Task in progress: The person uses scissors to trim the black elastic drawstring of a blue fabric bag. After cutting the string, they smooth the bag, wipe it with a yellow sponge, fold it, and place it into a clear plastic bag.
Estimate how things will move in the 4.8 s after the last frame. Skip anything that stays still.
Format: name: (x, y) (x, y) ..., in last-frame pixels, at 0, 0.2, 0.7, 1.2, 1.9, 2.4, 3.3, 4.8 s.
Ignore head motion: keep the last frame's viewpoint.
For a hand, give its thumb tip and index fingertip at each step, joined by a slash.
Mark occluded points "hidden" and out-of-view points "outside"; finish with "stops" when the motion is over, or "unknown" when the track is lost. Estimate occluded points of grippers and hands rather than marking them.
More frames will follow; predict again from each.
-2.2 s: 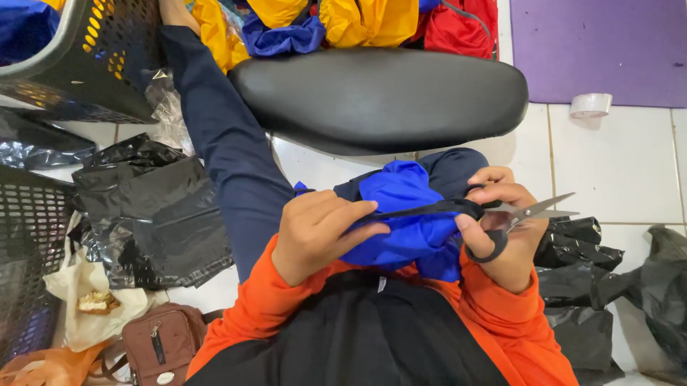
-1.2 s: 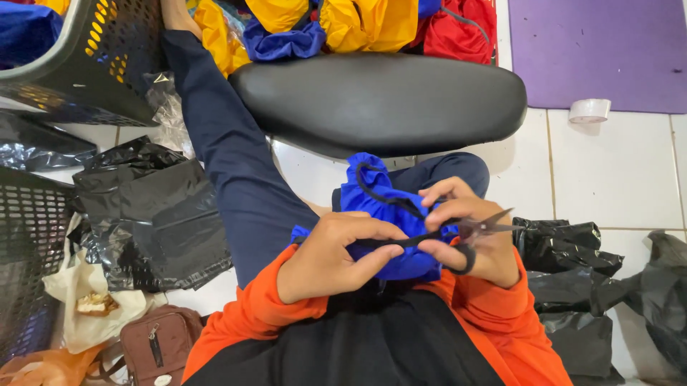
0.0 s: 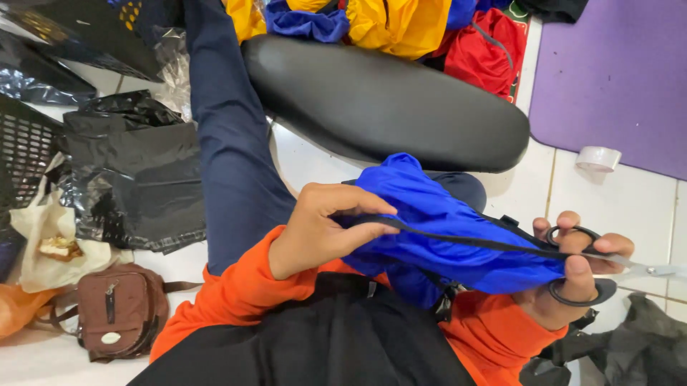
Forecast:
blue fabric bag with black elastic trim: (429, 234) (429, 234) (440, 231) (441, 226) (416, 192) (354, 169) (325, 158) (345, 186)
black-handled scissors: (617, 268) (615, 255) (618, 223) (607, 228) (554, 228) (529, 185) (439, 185) (488, 199)
left hand: (383, 231)/(388, 213) (381, 229)/(384, 229) (383, 255)/(425, 229) (419, 243)/(446, 232) (369, 181)/(400, 147) (297, 177)/(304, 172) (313, 182)/(329, 187) (317, 171)/(315, 159)
right hand: (577, 259)/(607, 244) (569, 250)/(598, 232) (581, 221)/(603, 200) (541, 222)/(572, 192) (482, 233)/(515, 201) (465, 194)/(496, 161) (387, 187)/(422, 151) (439, 224)/(458, 194)

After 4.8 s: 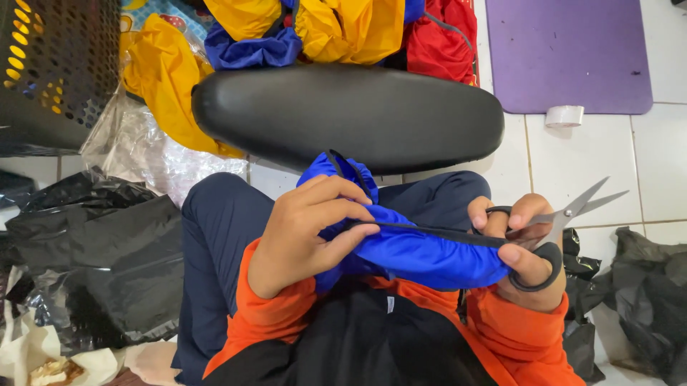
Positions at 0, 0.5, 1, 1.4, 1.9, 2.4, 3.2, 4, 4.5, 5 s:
blue fabric bag with black elastic trim: (403, 238) (402, 231) (403, 242) (396, 228) (387, 220) (416, 213) (399, 209) (389, 200) (408, 204) (407, 202)
black-handled scissors: (551, 225) (565, 227) (577, 237) (530, 246) (525, 248) (642, 291) (548, 262) (493, 269) (512, 275) (436, 276)
left hand: (372, 231)/(369, 222) (362, 215)/(373, 218) (362, 238)/(363, 247) (374, 227)/(392, 229) (390, 242)/(417, 213) (349, 221)/(374, 198) (406, 258)/(400, 249) (413, 248)/(435, 234) (405, 229)/(409, 227) (402, 223)/(404, 222)
right hand: (503, 254)/(518, 224) (505, 246)/(528, 222) (511, 254)/(538, 229) (457, 254)/(487, 209) (463, 250)/(484, 228) (570, 280)/(615, 260) (479, 257)/(519, 235) (440, 264)/(463, 249) (559, 316)/(457, 285) (471, 295)/(411, 308)

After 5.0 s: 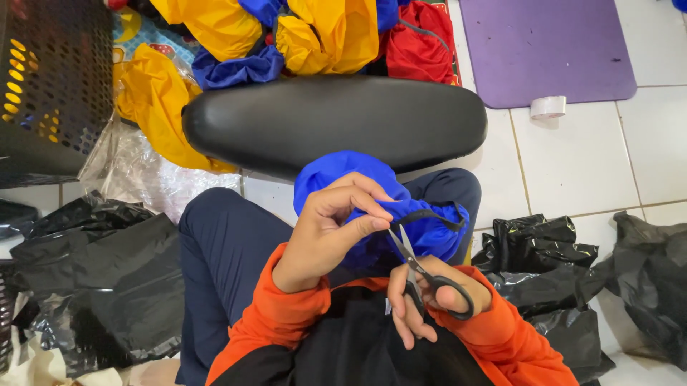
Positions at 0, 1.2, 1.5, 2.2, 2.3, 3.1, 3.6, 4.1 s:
blue fabric bag with black elastic trim: (386, 204) (384, 224) (359, 210) (411, 215) (407, 204) (390, 210) (384, 205) (383, 198)
black-handled scissors: (421, 273) (519, 245) (443, 216) (491, 222) (498, 231) (520, 237) (460, 264) (454, 259)
left hand: (384, 224)/(384, 223) (372, 190)/(374, 188) (401, 272)/(381, 267) (410, 206)/(415, 184) (406, 206)/(425, 197) (405, 245)/(408, 230) (399, 232)/(401, 224) (404, 235)/(409, 232)
right hand: (453, 289)/(401, 308) (463, 264)/(468, 231) (426, 237)/(423, 193) (446, 233)/(465, 214) (449, 237)/(468, 221) (469, 243)/(495, 226) (429, 294)/(444, 232) (432, 278)/(446, 233)

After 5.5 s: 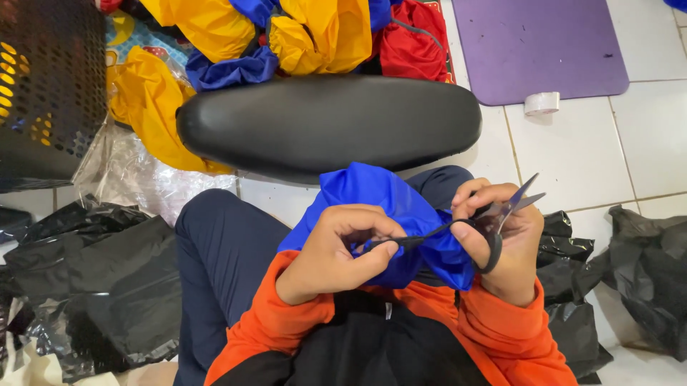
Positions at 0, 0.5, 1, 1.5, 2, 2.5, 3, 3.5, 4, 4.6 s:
blue fabric bag with black elastic trim: (384, 214) (388, 214) (395, 221) (397, 223) (352, 209) (389, 249) (382, 249) (372, 235) (384, 229) (378, 226)
black-handled scissors: (499, 218) (525, 228) (548, 287) (523, 297) (445, 272) (519, 254) (502, 238) (480, 220) (464, 275) (454, 272)
left hand: (393, 246)/(403, 244) (402, 244)/(398, 236) (393, 256)/(376, 267) (394, 253)/(392, 268) (367, 239)/(349, 245) (392, 291)/(399, 285) (385, 277)/(377, 288) (407, 280)/(439, 277) (396, 267)/(429, 244) (401, 282)/(413, 281)
right hand: (449, 225)/(470, 206) (478, 234)/(506, 212) (485, 280)/(534, 263) (467, 309)/(490, 259) (390, 289)/(412, 255) (528, 310)/(503, 263) (505, 277)/(482, 232) (442, 247)/(446, 213) (425, 280)/(457, 252) (460, 273)/(450, 249)

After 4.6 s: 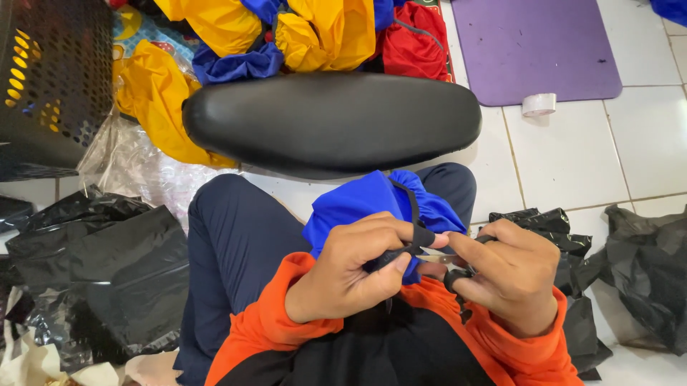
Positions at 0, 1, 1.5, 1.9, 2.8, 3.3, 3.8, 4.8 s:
blue fabric bag with black elastic trim: (381, 211) (386, 214) (399, 237) (423, 234) (424, 237) (415, 239) (422, 238) (396, 224)
black-handled scissors: (453, 261) (529, 275) (519, 236) (584, 223) (627, 246) (601, 254) (605, 261) (515, 246)
left hand: (404, 265)/(415, 264) (395, 258)/(413, 259) (408, 245)/(418, 258) (377, 240)/(383, 221) (339, 228)/(354, 227) (316, 207)/(330, 201) (317, 209)/(332, 210) (443, 256)/(457, 243)
right hand: (459, 262)/(450, 237) (464, 293)/(495, 238) (457, 260)/(475, 223) (528, 233)/(551, 201) (567, 241)/(602, 215) (536, 250)/(567, 226) (533, 251)/(562, 234) (455, 263)/(468, 208)

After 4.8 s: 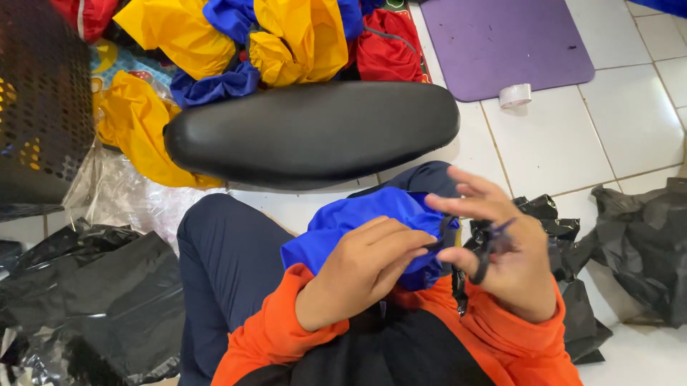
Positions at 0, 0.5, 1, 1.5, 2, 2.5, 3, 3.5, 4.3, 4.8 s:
blue fabric bag with black elastic trim: (370, 227) (390, 231) (407, 240) (399, 243) (401, 240) (388, 221) (388, 241) (377, 220) (379, 243) (378, 245)
black-handled scissors: (488, 238) (588, 220) (598, 210) (583, 218) (596, 212) (597, 189) (575, 198) (495, 213) (553, 185) (551, 178)
left hand: (419, 254)/(431, 240) (337, 231)/(336, 209) (340, 281)/(373, 285) (326, 238)/(324, 228) (324, 232)/(339, 214) (291, 197)/(291, 185) (298, 214)/(312, 213) (369, 235)/(375, 223) (302, 255)/(306, 257) (285, 227)/(302, 230)
right hand: (433, 260)/(441, 205) (529, 224)/(557, 204) (533, 217)/(564, 196) (523, 229)/(548, 207) (537, 221)/(562, 200) (552, 199)/(568, 173) (517, 188)/(554, 164) (440, 233)/(462, 207) (535, 197)/(532, 176) (533, 194)/(532, 177)

